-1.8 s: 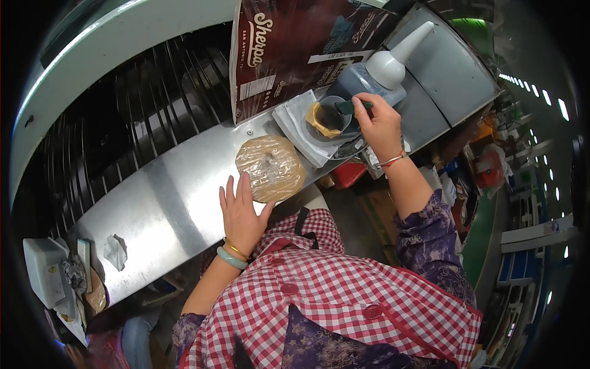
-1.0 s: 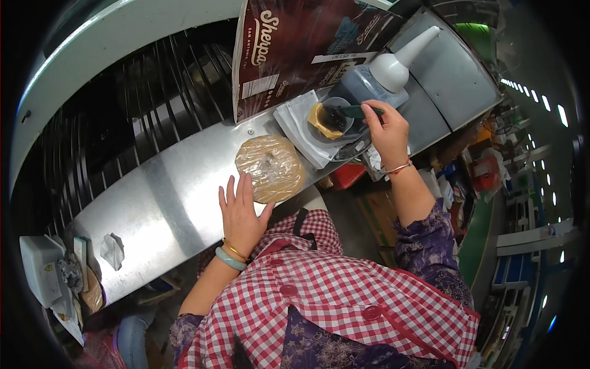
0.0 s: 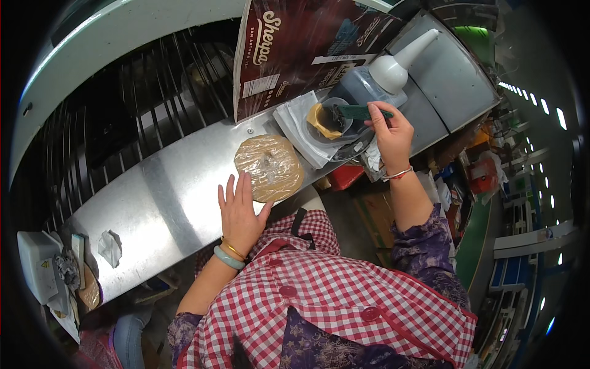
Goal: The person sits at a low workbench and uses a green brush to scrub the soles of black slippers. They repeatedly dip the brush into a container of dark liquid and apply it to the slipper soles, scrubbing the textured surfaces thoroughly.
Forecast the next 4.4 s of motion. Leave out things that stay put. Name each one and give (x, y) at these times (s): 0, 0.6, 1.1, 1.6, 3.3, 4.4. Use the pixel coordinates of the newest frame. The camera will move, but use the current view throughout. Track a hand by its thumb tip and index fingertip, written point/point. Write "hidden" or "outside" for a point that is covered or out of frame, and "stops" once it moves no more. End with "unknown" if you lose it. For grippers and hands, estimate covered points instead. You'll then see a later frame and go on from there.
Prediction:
green brush: (361, 113) (277, 166) (288, 194) (316, 159) (346, 117) (372, 92)
right hand: (371, 108)/(370, 104) (296, 192)/(290, 182) (308, 219)/(299, 208) (338, 151)/(328, 150) (348, 103)/(352, 103) (383, 77)/(382, 81)

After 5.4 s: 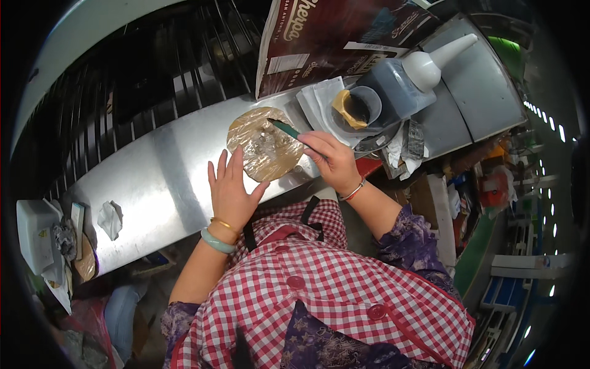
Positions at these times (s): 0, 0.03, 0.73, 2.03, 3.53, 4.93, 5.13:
green brush: (289, 131) (287, 130) (292, 171) (372, 104) (402, 93) (248, 174) (251, 178)
round brown tape-wrapped pad: (265, 144) (264, 144) (260, 143) (260, 143) (260, 143) (222, 145) (222, 146)
left hand: (265, 184)/(240, 148) (264, 184)/(239, 149) (264, 183)/(238, 148) (255, 188)/(232, 153) (253, 184)/(232, 152) (236, 179)/(198, 140) unknown
right hand: (307, 149)/(304, 135) (304, 151)/(300, 136) (309, 199)/(303, 185) (368, 81)/(384, 99) (423, 77)/(416, 89) (270, 200)/(259, 191) (274, 196)/(266, 187)

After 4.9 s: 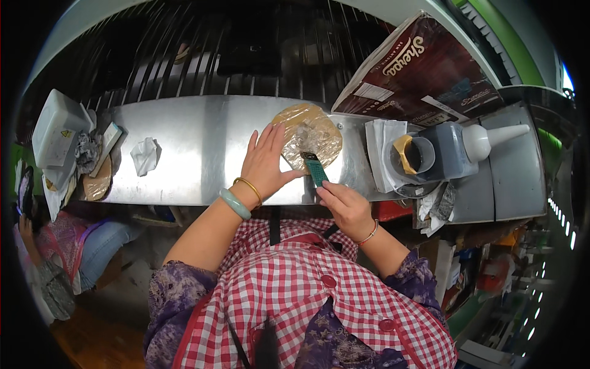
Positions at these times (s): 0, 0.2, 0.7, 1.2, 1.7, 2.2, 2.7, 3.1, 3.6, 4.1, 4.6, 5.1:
green brush: (316, 172) (320, 176) (357, 144) (338, 140) (347, 128) (335, 136) (346, 142) (348, 159) (317, 179) (355, 164) (340, 157) (312, 158)
round brown tape-wrapped pad: (306, 137) (306, 138) (305, 140) (307, 143) (306, 145) (303, 150) (300, 156) (296, 151) (295, 151) (288, 152) (193, 152) (188, 166)
right hand: (325, 203)/(321, 190) (333, 200)/(331, 189) (377, 130)/(372, 133) (355, 120)/(352, 125) (364, 119)/(360, 117) (352, 128)/(349, 130) (356, 136)/(357, 135) (366, 159)/(361, 155) (321, 183)/(324, 179) (388, 158)/(376, 160) (379, 160)/(359, 152) (315, 183)/(320, 168)

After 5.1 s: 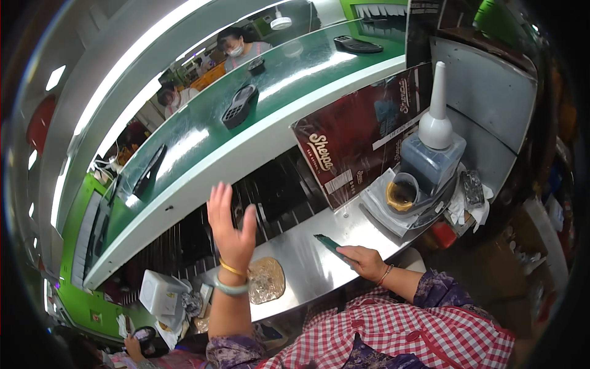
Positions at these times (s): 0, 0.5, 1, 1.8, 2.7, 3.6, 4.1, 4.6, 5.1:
green brush: (332, 246) (325, 250) (339, 231) (331, 232) (338, 240) (411, 183) (410, 192) stops
black slipper sole: (240, 105) (232, 103) (231, 143) (320, 261) (324, 263) (322, 259) (347, 236) (340, 254) (338, 256)
left hand: (251, 209)/(230, 187) (227, 115)/(208, 114) (204, 198)/(190, 171) (314, 284)/(300, 272) (313, 281)/(297, 268) (310, 279)/(316, 264) (327, 254)/(345, 239) (316, 269)/(334, 256) (311, 270)/(331, 258)
right hand: (346, 260)/(339, 249) (339, 269)/(329, 258) (344, 256)/(344, 240) (336, 254)/(335, 239) (345, 260)/(342, 247) (419, 172)/(416, 172) (416, 182)/(414, 183) (418, 183)/(415, 182) (423, 183)/(419, 187)

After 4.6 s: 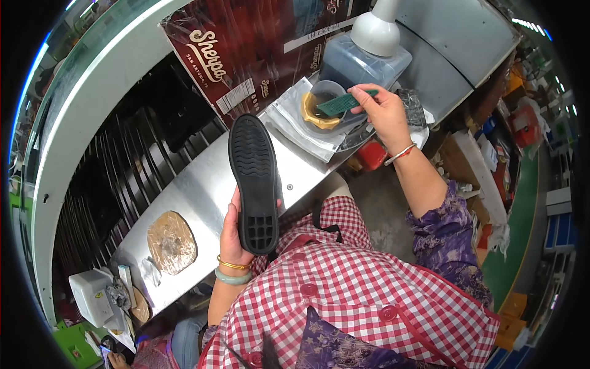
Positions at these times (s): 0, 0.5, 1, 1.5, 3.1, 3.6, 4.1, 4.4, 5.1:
green brush: (342, 103) (341, 106) (271, 174) (269, 184) (268, 233) (251, 245) (245, 248) (256, 242) (347, 98)
black slipper sole: (254, 183) (252, 183) (248, 185) (248, 181) (260, 193) (270, 214) (277, 235) (277, 236) (203, 214)
left hand: (227, 203)/(247, 180) (223, 202)/(245, 182) (205, 214)/(243, 183) (204, 212)/(242, 178) (206, 200)/(255, 177) (215, 197)/(275, 190) (220, 198)/(287, 203) (216, 199)/(287, 211) (171, 228)/(195, 200)
right hand: (355, 92)/(350, 91) (361, 94)/(354, 97) (288, 160)/(281, 158) (285, 167)/(280, 167) (274, 215)/(269, 214) (247, 222)/(250, 226) (237, 232)/(243, 233) (249, 222)/(254, 227) (361, 85)/(354, 85)

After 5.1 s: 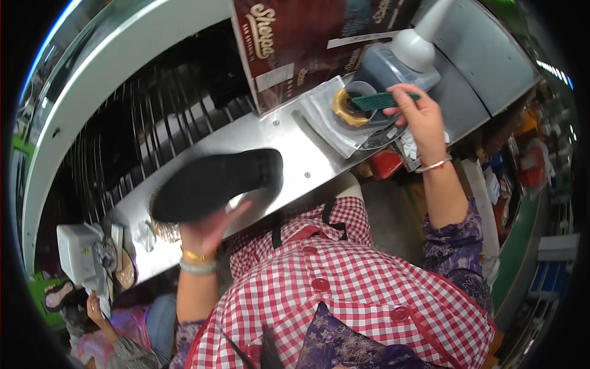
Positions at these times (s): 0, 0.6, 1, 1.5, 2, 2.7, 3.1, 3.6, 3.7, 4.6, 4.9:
green brush: (382, 101) (376, 103) (342, 133) (278, 173) (282, 171) (294, 155) (283, 178) (280, 194) (279, 198) (375, 104) (374, 103)
black slipper sole: (217, 184) (243, 169) (250, 165) (241, 160) (242, 160) (255, 163) (251, 163) (250, 162) (252, 163) (252, 180) (255, 180)
left hand: (181, 193)/(212, 169) (213, 188)/(248, 173) (217, 186)/(258, 167) (213, 202)/(261, 165) (231, 216)/(274, 173) (240, 224)/(283, 180) (218, 202)/(270, 174) (211, 190)/(256, 174) (209, 190)/(253, 169) (214, 201)/(248, 191) (217, 197)/(250, 187)
right hand: (397, 91)/(390, 89) (389, 94)/(382, 94) (375, 113)/(360, 116) (305, 161)/(289, 157) (307, 161)/(296, 153) (324, 136)/(308, 137) (306, 160)/(293, 163) (297, 179)/(289, 181) (297, 183)/(289, 185) (388, 93)/(382, 92) (387, 95)/(381, 94)

